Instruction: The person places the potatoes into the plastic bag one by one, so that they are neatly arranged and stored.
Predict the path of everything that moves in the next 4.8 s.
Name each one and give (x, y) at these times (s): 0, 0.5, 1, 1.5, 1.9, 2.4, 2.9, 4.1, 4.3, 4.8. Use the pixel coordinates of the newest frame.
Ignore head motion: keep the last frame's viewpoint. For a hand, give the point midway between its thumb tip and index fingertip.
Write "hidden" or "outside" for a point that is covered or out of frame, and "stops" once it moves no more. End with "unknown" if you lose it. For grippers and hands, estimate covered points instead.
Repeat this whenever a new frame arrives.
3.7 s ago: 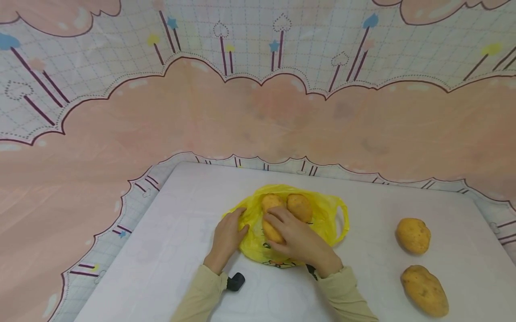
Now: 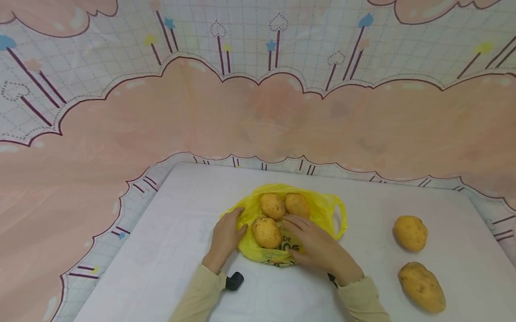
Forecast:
right hand: (280, 237) (291, 238) (306, 235) (320, 234) (331, 235) (352, 237) (366, 242) (383, 259) (384, 264) (387, 272)

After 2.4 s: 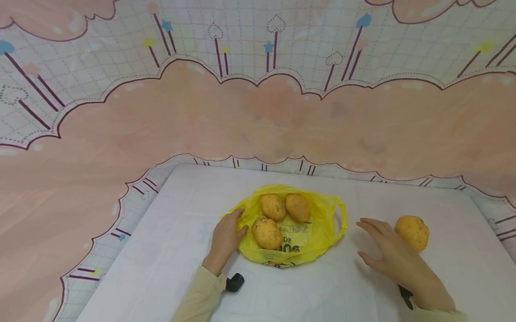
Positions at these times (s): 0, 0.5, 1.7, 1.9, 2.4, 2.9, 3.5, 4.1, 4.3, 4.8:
large oblong brownish potato: (423, 289) (423, 289) (423, 289) (423, 289) (423, 289) (422, 288) (405, 276) (387, 261) (380, 257) (366, 247)
right hand: (352, 238) (366, 244) (384, 260) (385, 266) (388, 274) (389, 277) (377, 265) (361, 251) (355, 247) (342, 238)

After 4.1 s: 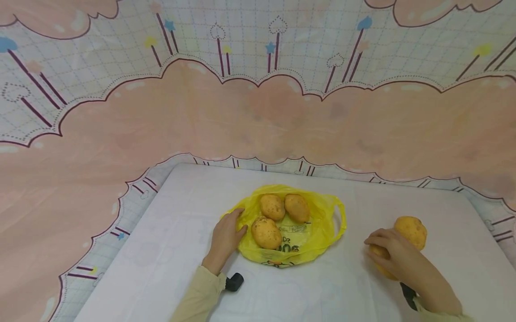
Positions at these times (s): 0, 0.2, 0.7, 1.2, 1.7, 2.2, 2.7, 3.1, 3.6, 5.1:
large oblong brownish potato: (386, 260) (380, 256) (365, 247) (352, 242) (345, 235) (331, 228) (316, 226) (305, 226) (299, 230) (293, 233)
right hand: (360, 251) (354, 247) (341, 238) (330, 233) (325, 226) (313, 221) (298, 218) (289, 218) (283, 225) (279, 226)

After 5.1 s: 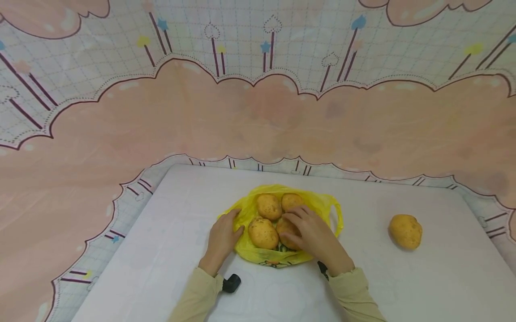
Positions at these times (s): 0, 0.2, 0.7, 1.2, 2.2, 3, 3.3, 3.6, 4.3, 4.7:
right hand: (276, 226) (280, 225) (296, 224) (312, 227) (342, 225) (364, 223) (372, 222) (378, 224) (385, 230) (389, 226)

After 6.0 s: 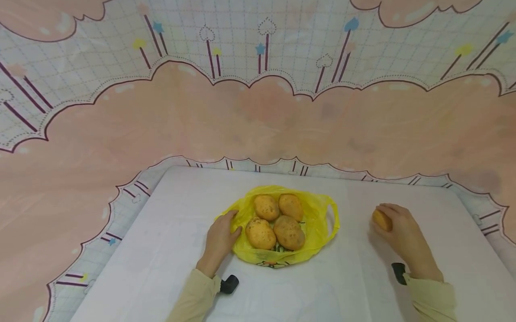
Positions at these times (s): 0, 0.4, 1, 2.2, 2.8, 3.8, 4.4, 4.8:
round yellow potato: (387, 221) (374, 217) (359, 211) (324, 201) (308, 203) (287, 210) (283, 210) (280, 210)
right hand: (370, 217) (357, 213) (342, 209) (307, 200) (289, 204) (268, 212) (264, 214) (263, 214)

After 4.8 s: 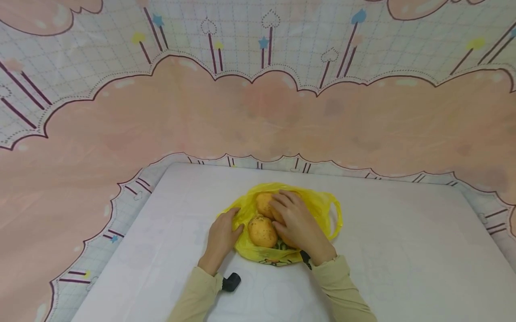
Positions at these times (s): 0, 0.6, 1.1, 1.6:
right hand: (265, 213) (264, 213) (268, 210) (278, 206)

